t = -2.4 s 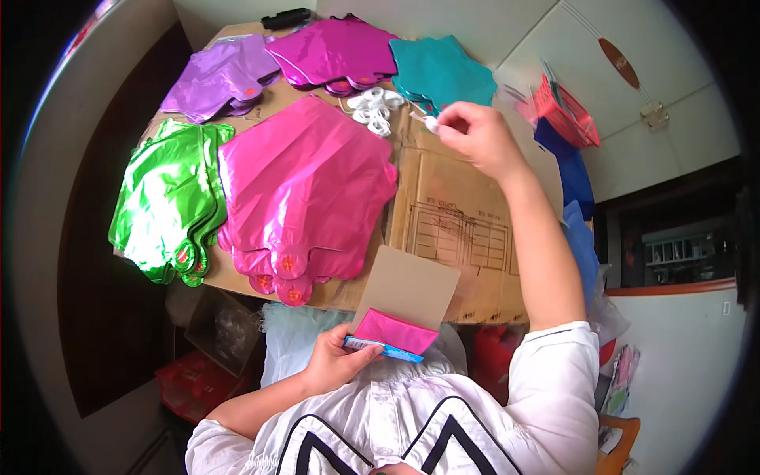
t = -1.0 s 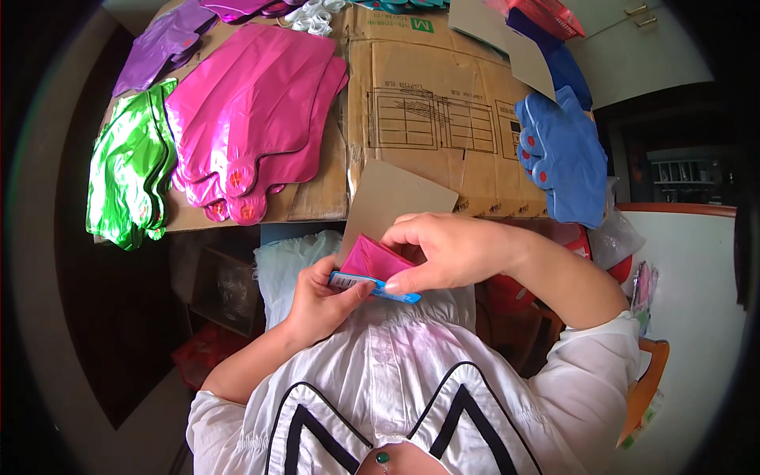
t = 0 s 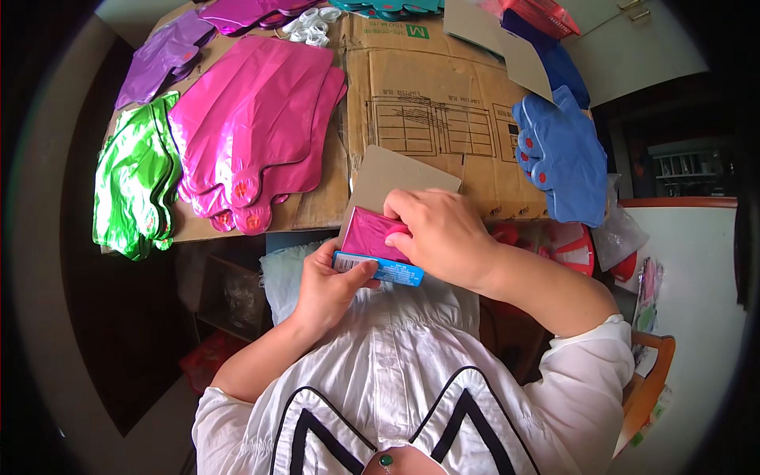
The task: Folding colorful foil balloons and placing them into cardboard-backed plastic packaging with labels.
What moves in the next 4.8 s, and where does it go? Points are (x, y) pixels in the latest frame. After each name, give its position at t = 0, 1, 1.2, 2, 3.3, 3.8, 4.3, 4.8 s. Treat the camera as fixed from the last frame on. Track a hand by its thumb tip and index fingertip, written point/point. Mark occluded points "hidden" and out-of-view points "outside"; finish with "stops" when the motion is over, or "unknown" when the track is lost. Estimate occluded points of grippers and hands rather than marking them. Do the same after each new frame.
cardboard backing card with blue label and folded pink balloon: (382, 220) (420, 221) (418, 220) (445, 254) (441, 231) (431, 234) stops
clear plastic packaging bag: hidden hidden hidden (400, 129) (436, 128) (422, 152) (416, 170) (419, 176)
left hand: (373, 259)/(368, 245) (401, 265)/(396, 248) (402, 263)/(396, 248) (384, 151)/(392, 139) (402, 170)/(421, 162) (388, 214)/(410, 200) (399, 225)/(416, 206) (416, 223)/(429, 205)
right hand: (394, 240)/(401, 212) (434, 245)/(421, 257) (437, 245)/(420, 253) (476, 263)/(473, 278) (464, 243)/(458, 262) (451, 243)/(444, 247) (436, 249)/(433, 245) (434, 247)/(432, 246)

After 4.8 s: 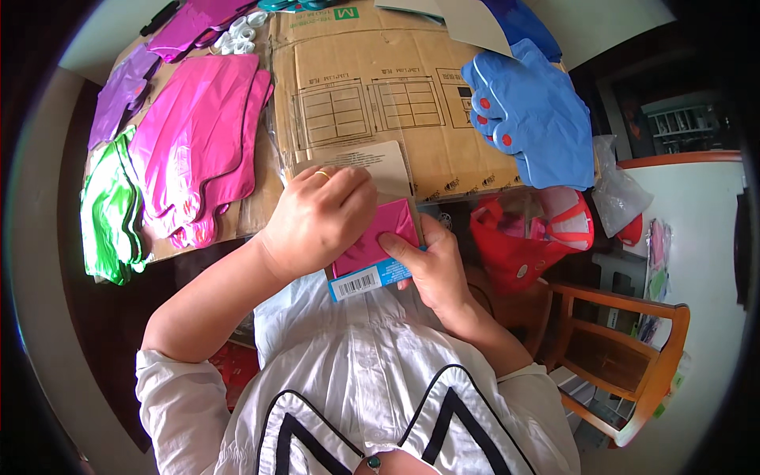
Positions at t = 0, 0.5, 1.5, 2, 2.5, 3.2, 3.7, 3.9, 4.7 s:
cardboard backing card with blue label and folded pink balloon: (375, 222) (363, 219) (357, 195) (348, 182) (340, 176) (357, 178) (364, 184) (364, 179) (367, 176)
clear plastic packaging bag: (354, 160) (348, 167) (347, 156) (338, 152) (332, 157) (351, 159) (363, 172) stops
left hand: (360, 211)/(368, 190) (317, 237)/(343, 212) (310, 214)/(357, 217) (344, 226)/(360, 214) (347, 239)/(362, 226) (336, 235)/(347, 229) (334, 242)/(345, 241) (331, 238)/(342, 241) (347, 246)/(356, 249)
right hand: (385, 234)/(386, 234) (385, 227)/(384, 232) (389, 252)/(380, 233) (384, 237)/(370, 216) (380, 234)/(370, 211) (406, 216)/(426, 190) (407, 221)/(406, 230) (407, 224)/(401, 231) (398, 239)/(388, 237)

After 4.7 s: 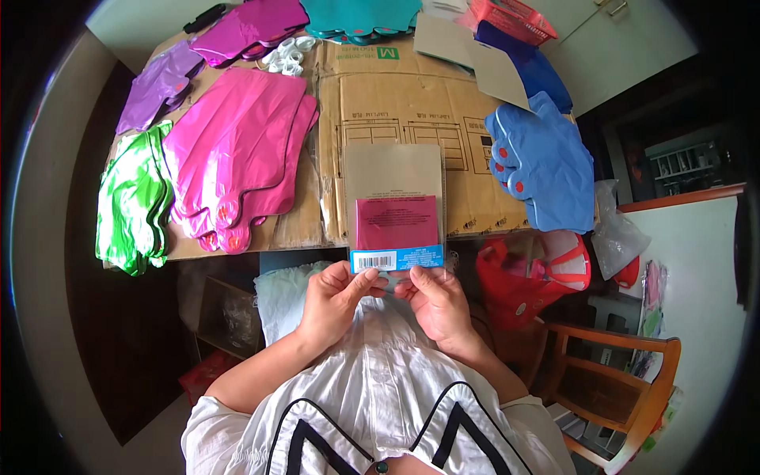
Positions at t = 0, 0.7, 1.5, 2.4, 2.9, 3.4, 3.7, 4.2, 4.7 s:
cardboard backing card with blue label and folded pink balloon: (395, 209) (390, 215) (391, 212) (388, 209) (397, 207) (398, 204) (392, 200) (391, 183) (377, 165)
clear plastic packaging bag: (395, 204) (390, 213) (391, 210) (388, 210) (397, 208) (398, 205) (392, 202) (390, 185) (378, 169)
left hand: (372, 271)/(379, 274) (383, 147)/(380, 151) (376, 146)/(370, 159) (368, 148)/(363, 157) (397, 191)/(398, 179) (399, 196)/(403, 178) (418, 228)/(413, 163) (405, 249)/(417, 206) (388, 228)/(401, 190)
right hand: (417, 269)/(409, 266) (417, 268)/(409, 267) (418, 266)/(409, 264) (420, 262)/(413, 260) (416, 258)/(410, 256) (419, 252)/(411, 256) (420, 250)/(416, 260) (421, 237)/(412, 246) (478, 195)/(475, 204)

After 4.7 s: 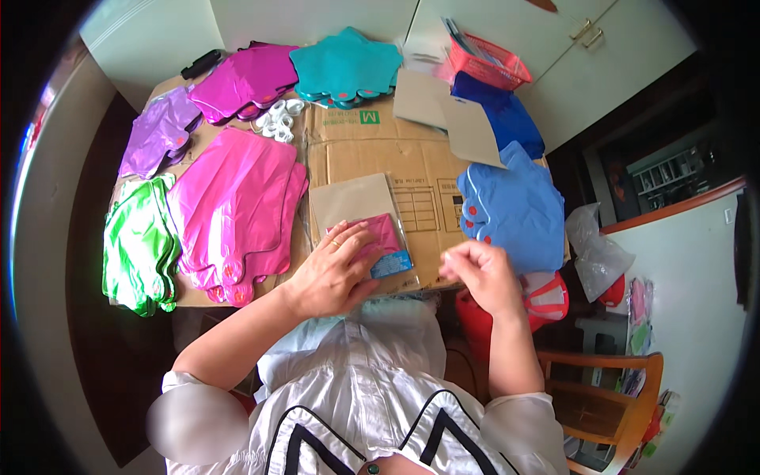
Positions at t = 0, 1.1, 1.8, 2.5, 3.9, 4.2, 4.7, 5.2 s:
plain cardboard backing card: (473, 132) (451, 68) (454, 56) (462, 101) stops
plain cardboard backing card: (422, 99) (422, 99) (444, 56) hidden hidden hidden hidden hidden
left hand: (370, 284)/(381, 251) (373, 288)/(382, 242) (372, 285)/(380, 244) (369, 283)/(378, 250) (366, 284)/(368, 259) (369, 284)/(367, 262) (369, 282)/(367, 267) (370, 283)/(367, 268)
right hand: (447, 254)/(445, 260) (465, 98)/(460, 97) (482, 73)/(482, 70) (468, 130)/(473, 127) (425, 233)/(425, 219) (409, 279)/(403, 256) (440, 113)/(440, 115) (422, 106)/(423, 109)

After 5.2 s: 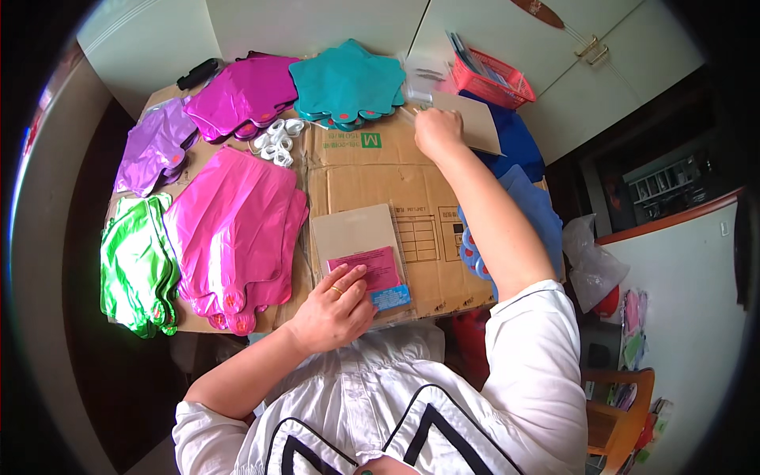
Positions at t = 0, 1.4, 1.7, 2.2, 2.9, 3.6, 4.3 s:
cardboard backing card with blue label and folded pink balloon: (359, 259) (354, 240) stops
clear plastic packaging bag: (360, 262) (355, 243) stops
thin clear plastic straw: (410, 114) (400, 284) (401, 272) (392, 238) stops
left hand: (369, 311)/(366, 298) (364, 309)/(372, 300) (366, 309)/(372, 300) (365, 309)/(372, 300) (363, 308)/(373, 299) (382, 309)/(406, 293) (384, 306)/(408, 291)
right hand: (424, 126)/(424, 129) (409, 338)/(410, 322) (412, 337)/(405, 312) (412, 300)/(414, 289) (412, 297)/(411, 286) (422, 319)/(425, 309) (422, 315)/(422, 313)

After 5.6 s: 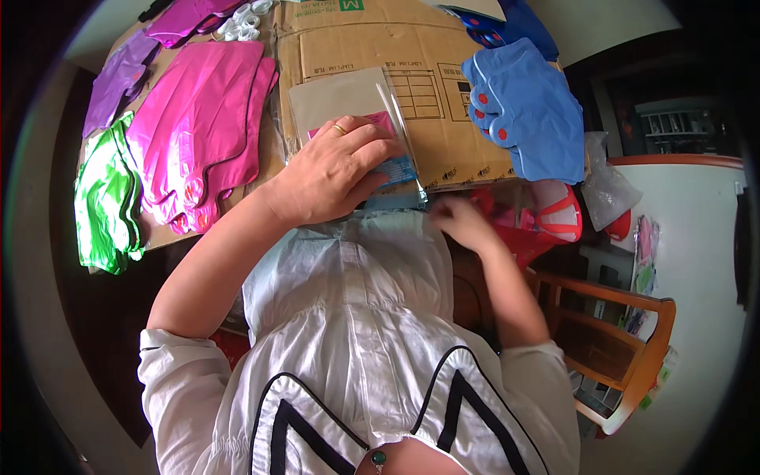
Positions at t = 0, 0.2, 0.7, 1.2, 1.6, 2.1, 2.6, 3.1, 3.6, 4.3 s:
cardboard backing card with blue label and folded pink balloon: (350, 128) (352, 133) (356, 142) (356, 140) (351, 134) (356, 133) (401, 193) (541, 197) hidden hidden
clear plastic packaging bag: (351, 133) (352, 138) (357, 147) (356, 144) (351, 134) (356, 133) (401, 193) (541, 197) hidden hidden
thin clear plastic straw: (392, 116) (394, 122) (400, 130) (400, 126) (392, 119) (397, 117) hidden hidden hidden hidden
left hand: (377, 177)/(397, 153) (371, 185)/(381, 165) (315, 242)/(329, 199) (327, 217)/(329, 195) (311, 195)/(319, 171) (362, 204)/(389, 155) (359, 256)/(383, 240) (303, 244)/(320, 231) (197, 211)/(194, 179) (193, 206)/(197, 181)
right hand: (435, 220)/(435, 217) (395, 138)/(407, 116) (393, 168)/(395, 148) (414, 207)/(407, 182) (391, 172)/(420, 174) (407, 177)/(435, 179) (447, 220)/(442, 232) (535, 204)/(534, 205) (521, 233)/(527, 233) (299, 158)/(291, 148)

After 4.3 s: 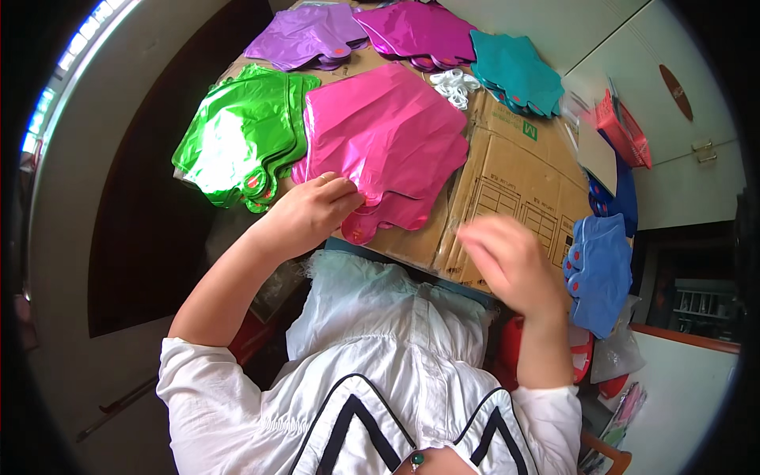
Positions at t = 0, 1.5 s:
right hand: (470, 245)/(466, 234) (388, 157)/(405, 162)

